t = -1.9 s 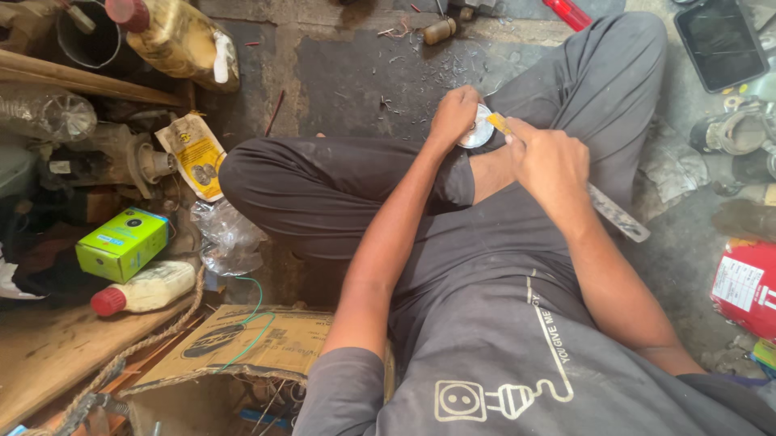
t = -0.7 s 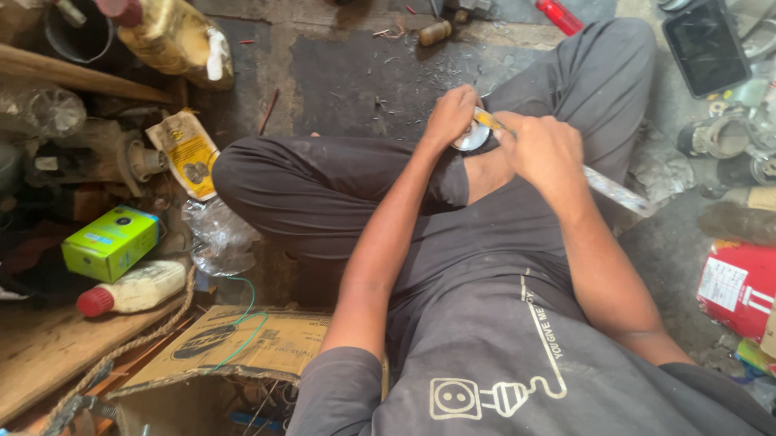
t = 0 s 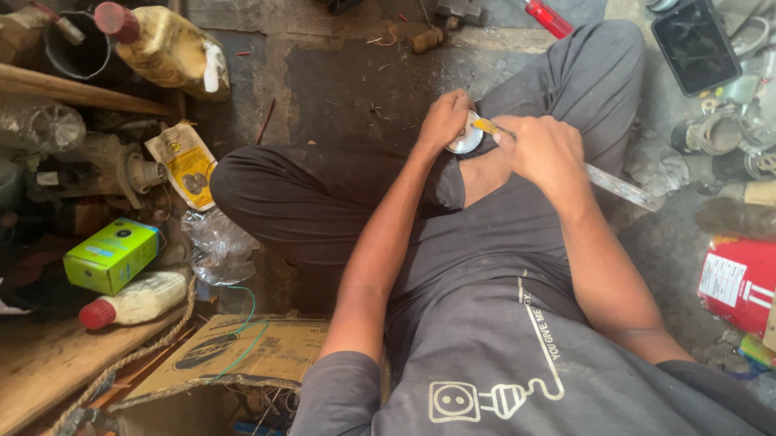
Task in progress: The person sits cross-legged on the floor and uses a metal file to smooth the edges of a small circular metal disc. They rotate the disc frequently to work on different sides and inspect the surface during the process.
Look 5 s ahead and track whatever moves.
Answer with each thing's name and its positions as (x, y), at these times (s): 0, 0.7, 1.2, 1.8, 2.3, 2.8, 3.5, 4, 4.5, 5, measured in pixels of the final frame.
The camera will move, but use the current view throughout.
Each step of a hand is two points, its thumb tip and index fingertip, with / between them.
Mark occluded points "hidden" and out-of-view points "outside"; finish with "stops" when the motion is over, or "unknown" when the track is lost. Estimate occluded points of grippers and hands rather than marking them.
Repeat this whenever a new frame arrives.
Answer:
small round metal disc: (467, 134) (463, 136) (463, 135) (462, 137) (464, 135) (463, 133) (462, 134) (443, 98) (437, 95) (434, 100)
flat metal file blade with yellow tip: (563, 163) (558, 171) (542, 176) (545, 174) (551, 171) (552, 167) (550, 172) (538, 157) (534, 158) (531, 155)
left hand: (462, 99)/(469, 112) (461, 100)/(468, 112) (461, 97)/(469, 110) (461, 98)/(470, 112) (461, 100)/(469, 111) (460, 102)/(469, 113) (456, 100)/(466, 110) (443, 72)/(447, 72) (437, 70)/(437, 67) (436, 69)/(433, 79)
right hand: (494, 138)/(490, 124) (493, 144)/(489, 132) (486, 143)/(483, 124) (490, 142)/(485, 124) (488, 139)/(485, 122) (493, 138)/(490, 120) (492, 139)/(490, 122) (505, 124)/(504, 104) (500, 124)/(499, 106) (498, 126)/(498, 106)

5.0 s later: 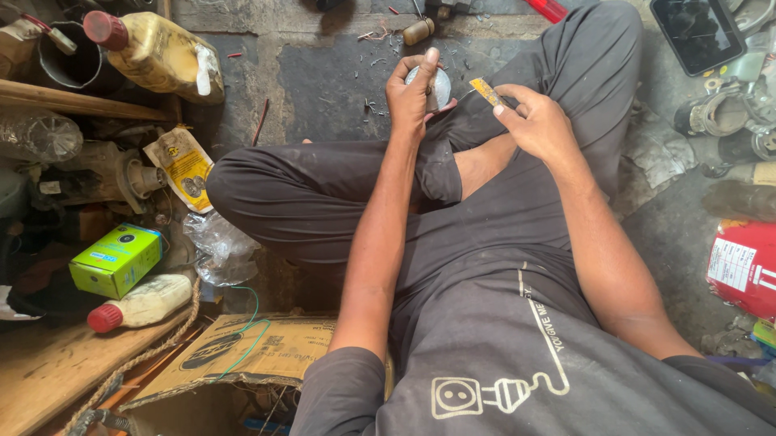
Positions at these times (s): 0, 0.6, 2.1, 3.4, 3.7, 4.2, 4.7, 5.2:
small round metal disc: (433, 88) (436, 79) (441, 81) (440, 73) (439, 74) (451, 79) (446, 81) (456, 111)
left hand: (433, 56)/(431, 67) (428, 56)/(433, 53) (434, 60)/(439, 55) (435, 58)/(425, 56) (425, 51)/(434, 47) (433, 52)/(454, 51) (410, 48)/(453, 56) (432, 55)/(472, 91)
right hand: (499, 111)/(499, 91) (497, 111)/(498, 90) (493, 111)/(494, 89) (490, 92)/(486, 67) (478, 106)/(476, 82) (479, 94)/(477, 70) (479, 101)/(477, 77) (482, 113)/(478, 93)

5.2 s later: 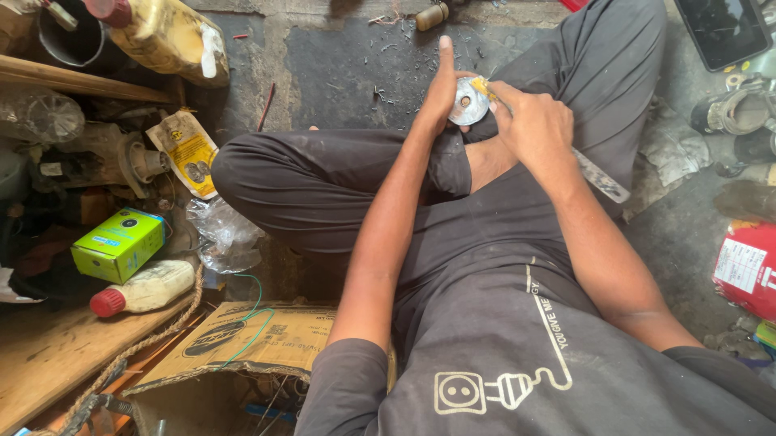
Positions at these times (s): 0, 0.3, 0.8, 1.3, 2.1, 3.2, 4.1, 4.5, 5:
small round metal disc: (467, 102) (467, 103) (472, 104) (472, 100) (469, 78) (487, 97) (489, 101) stops
flat metal file blade with yellow tip: (549, 139) (547, 139) (564, 135) (573, 138) (591, 149) (598, 152) (591, 138) (604, 133) (597, 131)
left hand: (444, 43)/(484, 81) (447, 43)/(485, 83) (452, 44)/(486, 86) (478, 72)/(471, 67) (499, 94)/(463, 52) (501, 114)/(480, 78) (499, 120)/(484, 79) (496, 126)/(486, 77) (501, 129)/(489, 80)
right hand: (495, 105)/(492, 84) (493, 107)/(491, 84) (497, 103)/(494, 86) (510, 109)/(509, 89) (526, 96)/(525, 80) (523, 103)/(523, 92) (519, 95)/(515, 82) (518, 94)/(515, 84) (513, 93)/(512, 81)

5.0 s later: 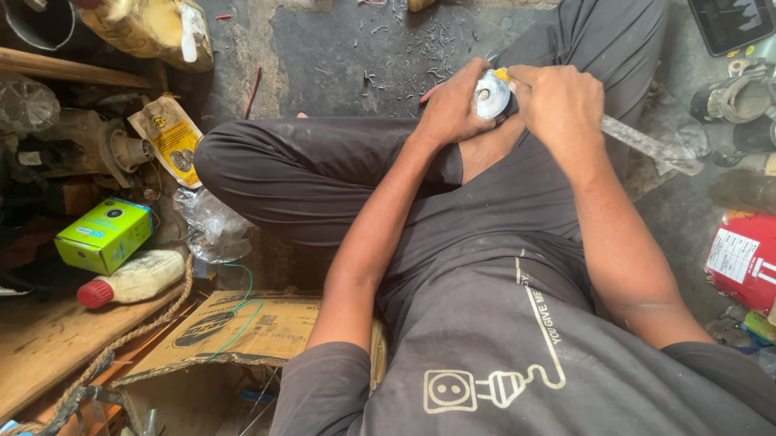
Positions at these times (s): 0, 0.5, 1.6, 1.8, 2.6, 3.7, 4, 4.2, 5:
left hand: (500, 120)/(488, 68) (501, 111)/(478, 66) (501, 98)/(481, 74) stops

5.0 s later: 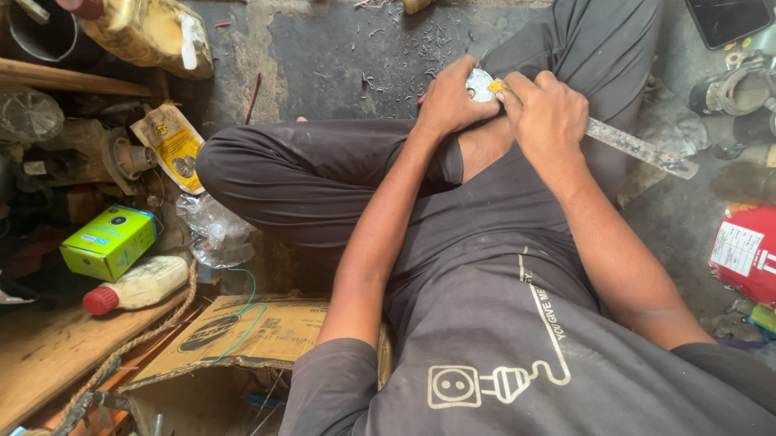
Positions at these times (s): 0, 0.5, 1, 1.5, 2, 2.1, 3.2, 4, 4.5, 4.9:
small round metal disc: (480, 87) (482, 89) (477, 83) (475, 98) (472, 101) (471, 100) (458, 92) (452, 71) (484, 84) (466, 79)
flat metal file blade with yellow tip: (594, 130) (586, 129) (576, 121) hidden hidden hidden (557, 131) (528, 126) (527, 138) (520, 148)
left hand: (496, 100)/(477, 74) (501, 100)/(476, 77) (502, 90)/(486, 71) (499, 83)/(487, 84) (499, 79)/(478, 88) (496, 73)/(482, 84) (445, 43)/(462, 68) (443, 44)/(460, 61) (489, 72)/(488, 81) (485, 88)/(467, 69)
right hand: (501, 92)/(510, 83) (499, 90)/(507, 79) (512, 73)/(511, 69) (510, 67)/(505, 64) (510, 68)/(505, 67) (508, 69)/(504, 69) (502, 97)/(500, 75) (503, 88)/(509, 44) (513, 106)/(528, 67) (514, 124)/(521, 90)

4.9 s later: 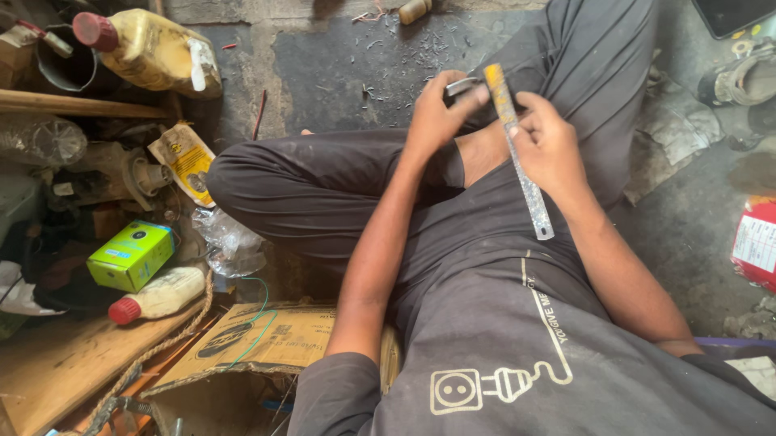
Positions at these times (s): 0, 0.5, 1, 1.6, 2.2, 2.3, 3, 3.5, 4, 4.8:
flat metal file blade with yellow tip: (519, 151) (498, 147) (492, 119) (490, 116) (496, 98) (495, 98) (485, 126) (494, 123) (498, 119) (503, 86)
left hand: (481, 94)/(463, 75) (488, 105)/(467, 81) (486, 103)/(466, 84) (486, 101)/(462, 88) (488, 111)/(464, 91) (490, 108)/(462, 90) (483, 97)/(457, 71) (487, 99)/(470, 77) (488, 100)/(476, 70) (486, 112)/(484, 78)
right hand: (511, 128)/(517, 94) (496, 126)/(502, 89) (490, 96)/(492, 62) (487, 94)/(491, 58) (495, 72)/(500, 39) (495, 73)/(497, 43) (476, 106)/(474, 76) (490, 101)/(492, 74) (493, 95)/(495, 68) (501, 63)/(504, 37)

